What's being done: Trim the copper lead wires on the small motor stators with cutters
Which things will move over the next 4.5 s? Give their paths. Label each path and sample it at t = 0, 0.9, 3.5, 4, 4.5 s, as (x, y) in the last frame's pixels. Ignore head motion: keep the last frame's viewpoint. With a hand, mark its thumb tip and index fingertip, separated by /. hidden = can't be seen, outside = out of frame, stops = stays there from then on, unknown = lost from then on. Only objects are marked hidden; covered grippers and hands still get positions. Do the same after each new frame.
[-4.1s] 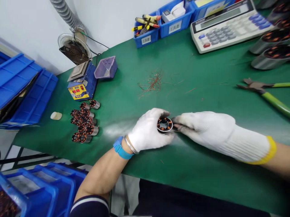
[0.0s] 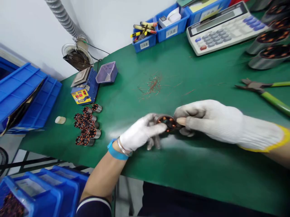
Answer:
small copper-wound motor stator: (167, 125) (168, 126) (155, 121) (156, 121) (153, 124)
green-handled wire cutters: (266, 90) (266, 90) (194, 137) (188, 137) hidden
left hand: (171, 124)/(168, 122) (170, 121)/(161, 118) (159, 118)/(160, 122) (160, 119)/(161, 122) (154, 132)/(153, 108)
right hand: (169, 126)/(179, 127) (172, 121)/(179, 127) (196, 147)/(189, 142) (182, 144)/(181, 145) unknown

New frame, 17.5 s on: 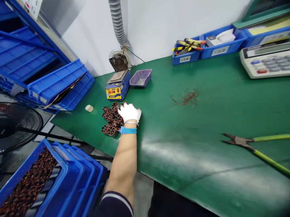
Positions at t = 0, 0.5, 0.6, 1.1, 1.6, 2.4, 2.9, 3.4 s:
green-handled wire cutters: (256, 146) (278, 141) (283, 140) outside stops
small copper-wound motor stator: (125, 105) (142, 108) (156, 112) (197, 137) (198, 137) (200, 138) (202, 142) (203, 140)
left hand: (138, 109)/(133, 109) (145, 108)/(138, 102) (160, 113)/(153, 103) (197, 148)/(198, 115) (184, 118)/(172, 117) (213, 146)/(197, 115) (209, 152)/(201, 112) (216, 153)/(195, 110)

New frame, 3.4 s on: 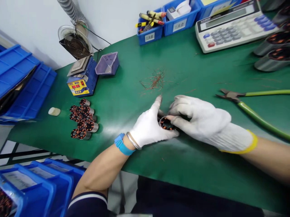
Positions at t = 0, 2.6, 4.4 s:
left hand: (178, 134)/(159, 95) (172, 125)/(169, 123) (161, 111)/(155, 118)
right hand: (168, 116)/(172, 118) (173, 126)/(178, 123) (172, 114)/(181, 120)

